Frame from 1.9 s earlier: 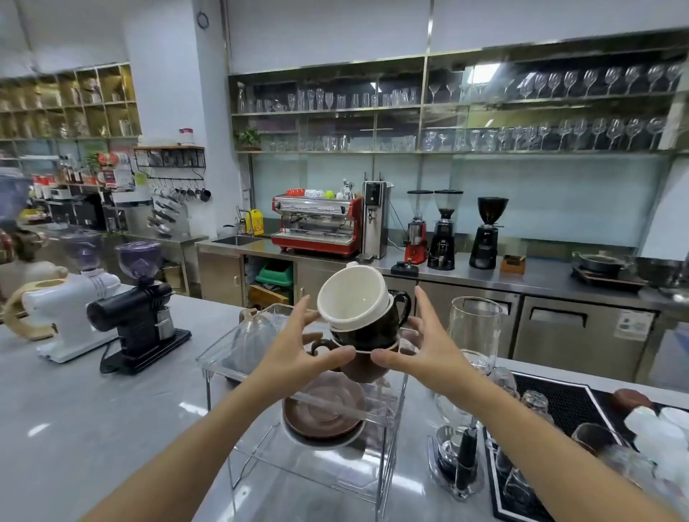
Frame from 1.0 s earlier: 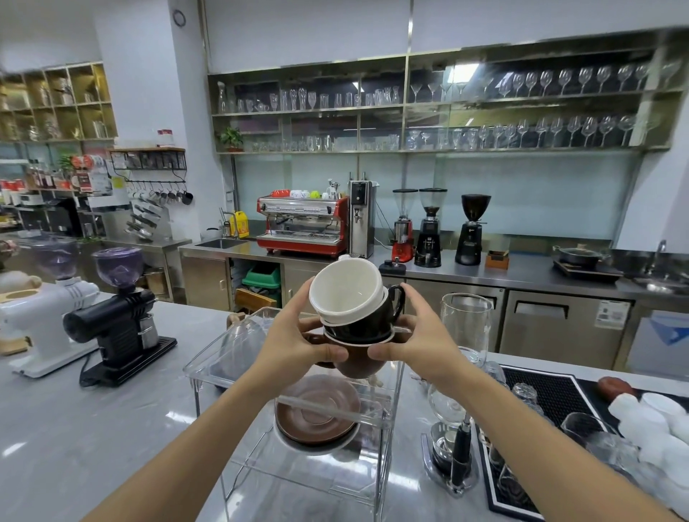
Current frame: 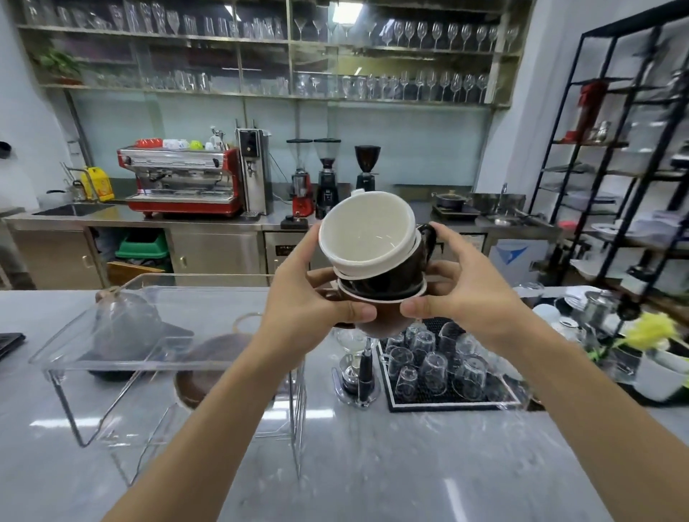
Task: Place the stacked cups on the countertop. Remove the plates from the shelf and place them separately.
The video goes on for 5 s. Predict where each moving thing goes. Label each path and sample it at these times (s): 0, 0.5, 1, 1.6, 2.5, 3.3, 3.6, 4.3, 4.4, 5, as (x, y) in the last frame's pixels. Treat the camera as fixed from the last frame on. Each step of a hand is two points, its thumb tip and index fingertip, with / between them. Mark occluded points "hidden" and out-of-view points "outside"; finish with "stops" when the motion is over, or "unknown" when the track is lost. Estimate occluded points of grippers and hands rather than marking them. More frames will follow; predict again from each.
white cup: (368, 234) (390, 319) (381, 381) (372, 401) (365, 412) (365, 405) stops
black cup with white inside: (388, 277) (408, 359) (401, 413) (392, 431) (386, 442) (384, 434) stops
brown cup with white inside: (381, 314) (406, 387) (398, 439) (388, 453) (379, 462) (376, 453) stops
left hand: (369, 324)/(348, 221) (400, 407)/(367, 309) (398, 456)/(356, 366) (381, 467)/(349, 387) (365, 473)/(344, 394) (372, 458)/(348, 392) (370, 463)/(340, 418) outside/(286, 495) outside/(265, 498) outside/(153, 492)
right hand: (402, 317)/(425, 223) (423, 394)/(431, 302) (409, 441)/(422, 354) (396, 454)/(407, 375) (387, 462)/(395, 386) (383, 456)/(399, 382) (394, 457)/(409, 395) outside/(343, 467) outside/(326, 474) outside/(223, 465)

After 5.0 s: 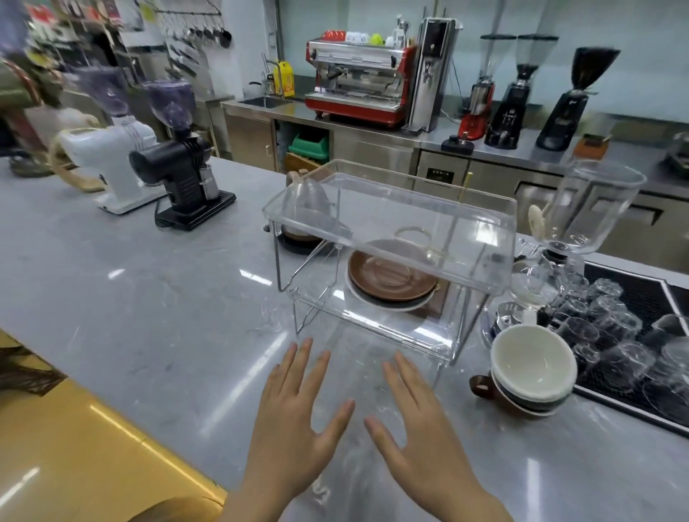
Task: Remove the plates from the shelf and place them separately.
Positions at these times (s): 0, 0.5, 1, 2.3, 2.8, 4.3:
brown saucer: (392, 270) (392, 270) (392, 270) (382, 274) (351, 295) (446, 473)
left hand: (350, 401)/(327, 346) (347, 326)/(327, 278) (359, 270)/(355, 247) (351, 270)/(351, 272) (314, 290)/(318, 259) (389, 443)/(404, 430)
right hand: (367, 417)/(387, 352) (364, 320)/(394, 272) (391, 280)/(418, 249) (409, 266)/(423, 246) (383, 312)/(406, 270) (483, 518)/(504, 459)

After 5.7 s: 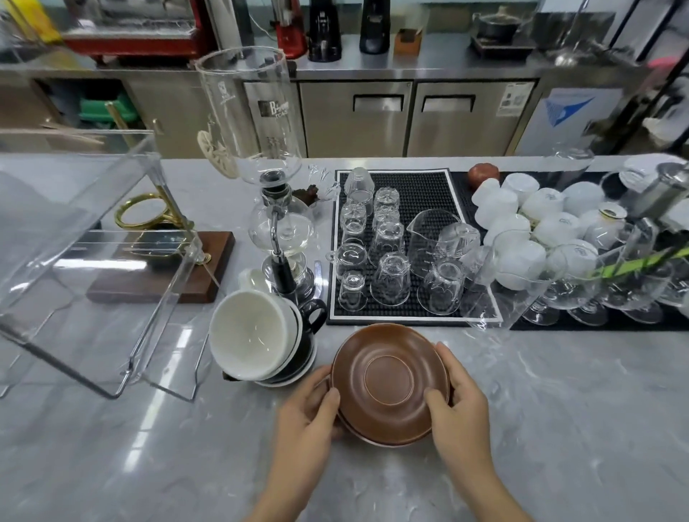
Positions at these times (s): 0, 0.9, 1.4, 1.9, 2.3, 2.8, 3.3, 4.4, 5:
brown saucer: (389, 381) (395, 365) (403, 363) (414, 368) (413, 369) (414, 370) (414, 372) (263, 505) (235, 517)
white saucer: (382, 444) (398, 424) (406, 423) (394, 404) stops
left hand: (335, 394)/(338, 369) (344, 381)/(347, 358) (360, 382)/(352, 363) (371, 364)/(361, 386) (372, 362)/(353, 392) (368, 364)/(352, 388) (373, 365)/(355, 387) (207, 502)/outside (187, 509)/outside
right hand: (430, 394)/(433, 342) (430, 370)/(436, 324) (434, 365)/(434, 337) (452, 351)/(473, 381) (450, 351)/(480, 381) (451, 353)/(481, 382) (452, 354)/(482, 383) (318, 468)/(347, 513) (295, 488)/outside

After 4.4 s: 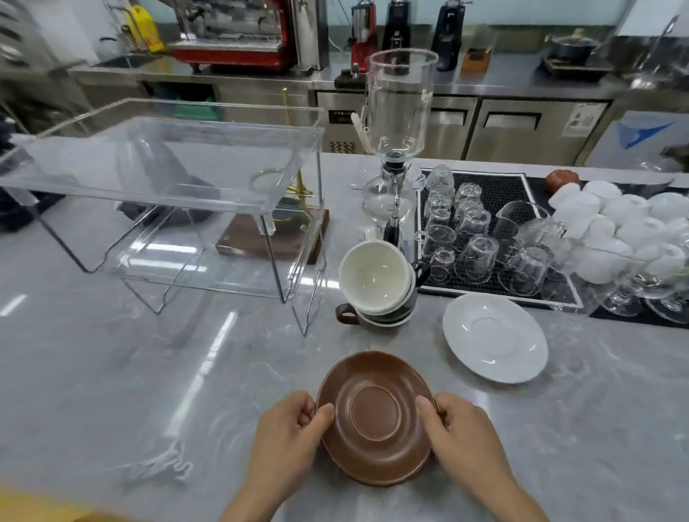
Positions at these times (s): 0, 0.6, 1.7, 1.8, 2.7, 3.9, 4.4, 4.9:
brown saucer: (375, 415) (365, 424) (371, 422) (369, 421) (406, 419) (483, 450) (483, 452) (491, 452)
black saucer: hidden hidden (327, 480) (327, 481) (349, 418) stops
left hand: (329, 406)/(308, 429) (311, 411)/(288, 431) (310, 408)/(276, 428) (308, 407)/(276, 428) (351, 401)/(316, 424) (463, 454)/(443, 487) (460, 453)/(440, 485) (467, 443)/(447, 485)
right hand: (419, 396)/(446, 433) (399, 409)/(419, 449) (398, 412)/(419, 453) (397, 413)/(417, 455) (452, 414)/(483, 466) (557, 440)/(610, 492) (555, 441)/(610, 490) (557, 434)/(612, 483)

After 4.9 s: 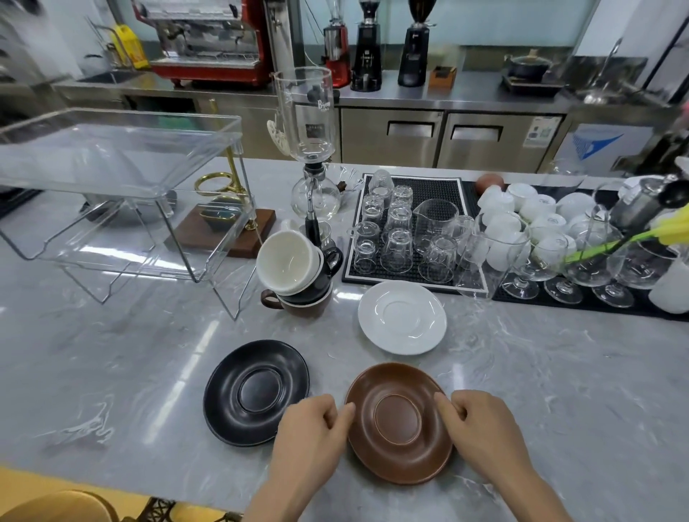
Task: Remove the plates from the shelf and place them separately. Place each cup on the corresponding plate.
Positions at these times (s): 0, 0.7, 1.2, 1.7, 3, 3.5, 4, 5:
white cup: (287, 262) (287, 262) (287, 262) (287, 262) (296, 255) (369, 257) (402, 269) (404, 294)
brown saucer: (397, 421) (395, 403) stops
left hand: (354, 403)/(325, 435) (288, 372)/(274, 360) (272, 334)/(251, 303) (291, 310)/(262, 259) (303, 300)/(276, 234) (357, 302)/(339, 246) (387, 291)/(376, 252) (379, 291)/(395, 273)
right hand: (436, 395)/(470, 431) (339, 371)/(353, 343) (315, 332)/(339, 293) (300, 291)/(321, 237) (294, 298)/(306, 222) (400, 286)/(388, 232) (436, 282)/(430, 254) (433, 296)/(423, 295)

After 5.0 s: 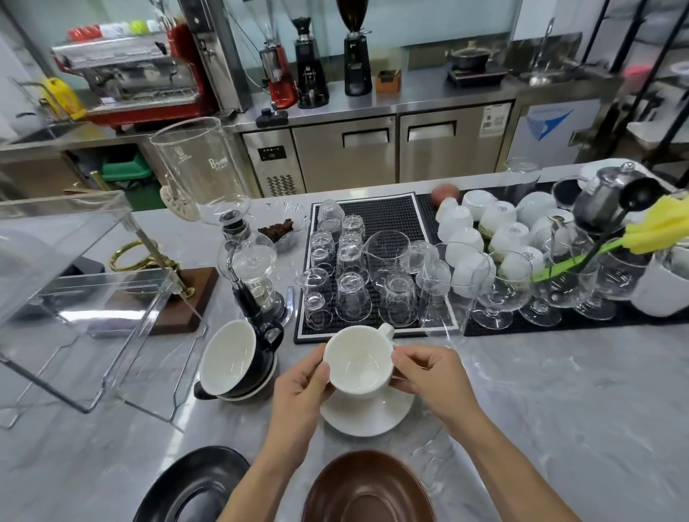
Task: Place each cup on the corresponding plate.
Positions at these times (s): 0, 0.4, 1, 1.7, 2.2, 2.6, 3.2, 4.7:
black cup with white inside: (235, 360) (235, 360) (235, 360) (235, 360) (235, 360) (235, 360) (242, 359) (192, 433)
left hand: (329, 363)/(343, 341) (329, 364)/(343, 340) (327, 367)/(331, 350) (267, 400)/(288, 396) (178, 410)/(198, 401) (165, 384)/(183, 378) (186, 375)/(202, 360) (132, 478)/(134, 435)
right hand: (393, 355)/(382, 355) (392, 356)/(385, 360) (394, 358)/(392, 361) (371, 381)/(366, 377) (282, 374)/(275, 379) (273, 346)/(269, 344) (278, 322)/(272, 317) (238, 388)/(229, 398)

